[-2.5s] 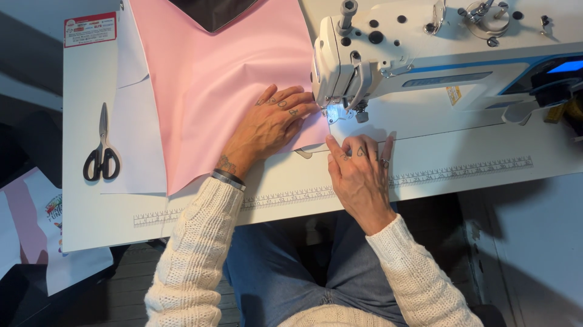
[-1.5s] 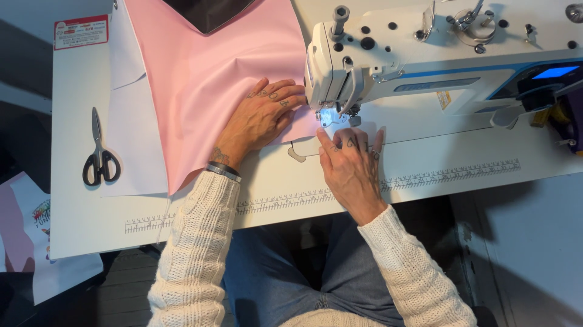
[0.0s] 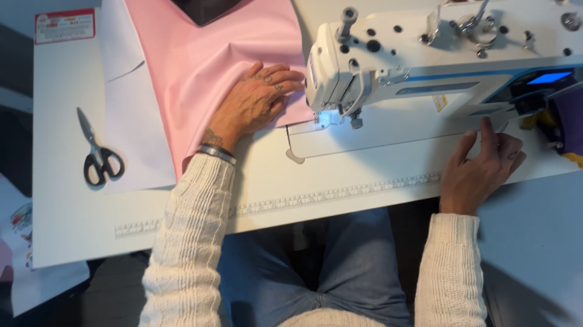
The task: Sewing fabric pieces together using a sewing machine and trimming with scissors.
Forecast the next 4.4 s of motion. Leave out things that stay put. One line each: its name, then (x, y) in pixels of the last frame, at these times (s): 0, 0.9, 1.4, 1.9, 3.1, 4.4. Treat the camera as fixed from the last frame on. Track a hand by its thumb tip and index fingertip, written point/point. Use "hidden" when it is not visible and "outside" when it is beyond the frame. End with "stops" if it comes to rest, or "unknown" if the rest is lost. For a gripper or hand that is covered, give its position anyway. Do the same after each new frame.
left hand: (286, 100)/(301, 91) (285, 102)/(301, 93) (284, 96)/(300, 86) (286, 101)/(295, 87) (301, 122)/(298, 113) (81, 77)/(67, 50)
right hand: (470, 136)/(477, 122) (463, 134)/(485, 114) (456, 134)/(483, 115) (446, 133)/(475, 118) (419, 155)/(433, 139) (425, 157)/(438, 141)

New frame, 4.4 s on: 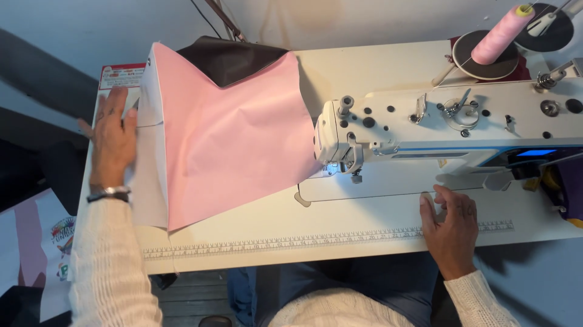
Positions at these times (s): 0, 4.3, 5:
pink, white and black fabric cover: (228, 127) outside outside
right hand: (425, 201)/(437, 188) (234, 274)/(206, 268) outside/(282, 313)

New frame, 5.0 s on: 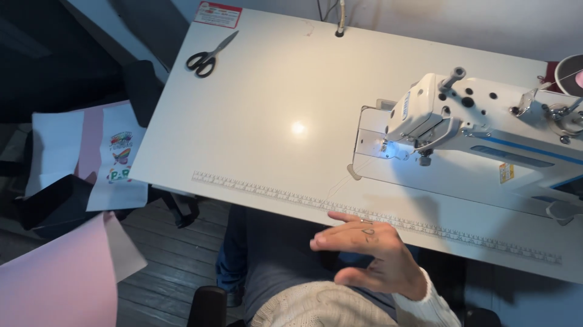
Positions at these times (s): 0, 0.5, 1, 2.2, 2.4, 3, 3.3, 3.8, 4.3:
pink, white and black fabric cover: (127, 275) (99, 298) (126, 162) (260, 179) (277, 186) (325, 217) (324, 221) (282, 205) (271, 204)
black-handled scissors: (210, 55) (210, 55) (210, 55) (210, 55) (210, 55) (210, 55) (210, 55) (210, 55) (248, 72)
right hand: (332, 287)/(319, 252) (214, 296)/(231, 208) (288, 213)/(290, 208) (254, 101)/(264, 99) (292, 111)/(294, 108) (366, 231)/(374, 209) (377, 213)/(386, 202) (218, 89)/(217, 68) (229, 96)/(227, 85)

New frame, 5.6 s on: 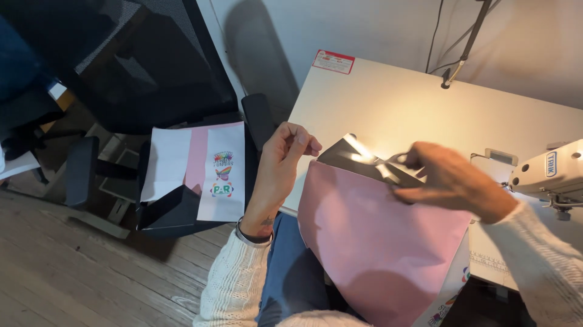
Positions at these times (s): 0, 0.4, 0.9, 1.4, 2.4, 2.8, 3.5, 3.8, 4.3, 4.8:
pink, white and black fabric cover: (387, 232) (383, 234) (379, 235) (379, 235) (326, 186) (366, 210) (380, 225) (367, 221) (373, 226) (363, 230)
black-handled scissors: (383, 164) (339, 170) (427, 116) (434, 138) (434, 142) (434, 144) (434, 144) (419, 142) (439, 109) (311, 155)
left hand: (305, 134)/(310, 140) (299, 137)/(304, 142) (24, 195)/outside (159, 160)/(145, 154) (69, 166)/(70, 162) (234, 253)/(244, 246) (305, 146)/(305, 140) (283, 134)/(283, 132) (270, 124)/(269, 117) (265, 118)/(260, 106)
right hand: (399, 195)/(411, 167) (352, 193)/(367, 173) (422, 139)/(446, 134) (439, 159)/(444, 149) outside (397, 321)/(388, 319) (475, 152)/(470, 133) (438, 153)/(433, 140) (439, 132)/(462, 120) (322, 178)/(336, 149)

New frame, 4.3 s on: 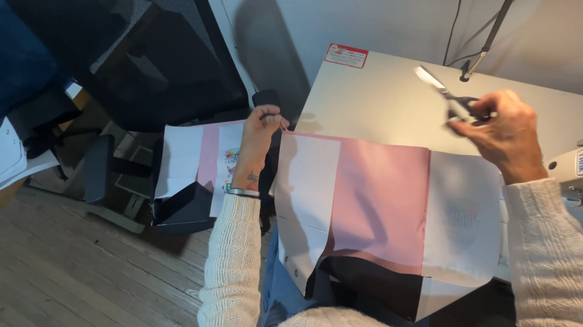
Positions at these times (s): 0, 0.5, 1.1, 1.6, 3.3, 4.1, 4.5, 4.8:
pink, white and black fabric cover: (383, 218) (373, 222) (388, 222) (388, 222) (404, 177) (395, 175) (399, 169) (383, 170)
black-handled scissors: (450, 98) (320, 147) (339, 131) (442, 119) (444, 130) stops
left hand: (278, 118)/(277, 111) (273, 111)/(268, 100) (209, 92)/(211, 94) (312, 168)/(315, 148) unknown
right hand: (450, 123)/(474, 109) (331, 171)/(344, 142) (354, 150)/(365, 134) (456, 137)/(458, 114) (504, 236)/(526, 215) (435, 251)/(516, 232) (447, 246)/(487, 230) (441, 247)/(466, 232)

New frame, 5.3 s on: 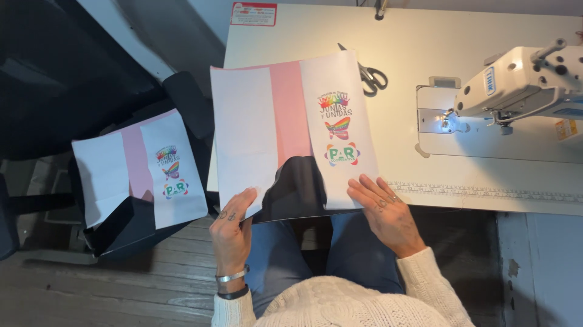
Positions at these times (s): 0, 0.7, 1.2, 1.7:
pink, white and black fabric cover: (293, 136) (290, 148) (100, 184) (29, 195)
left hand: (254, 215)/(256, 192) (265, 214)/(269, 197) (63, 212)/(43, 204) outside
right hand: (361, 207)/(350, 191) (358, 206)/(344, 197) (203, 190)/(181, 184) (120, 198)/(82, 192)

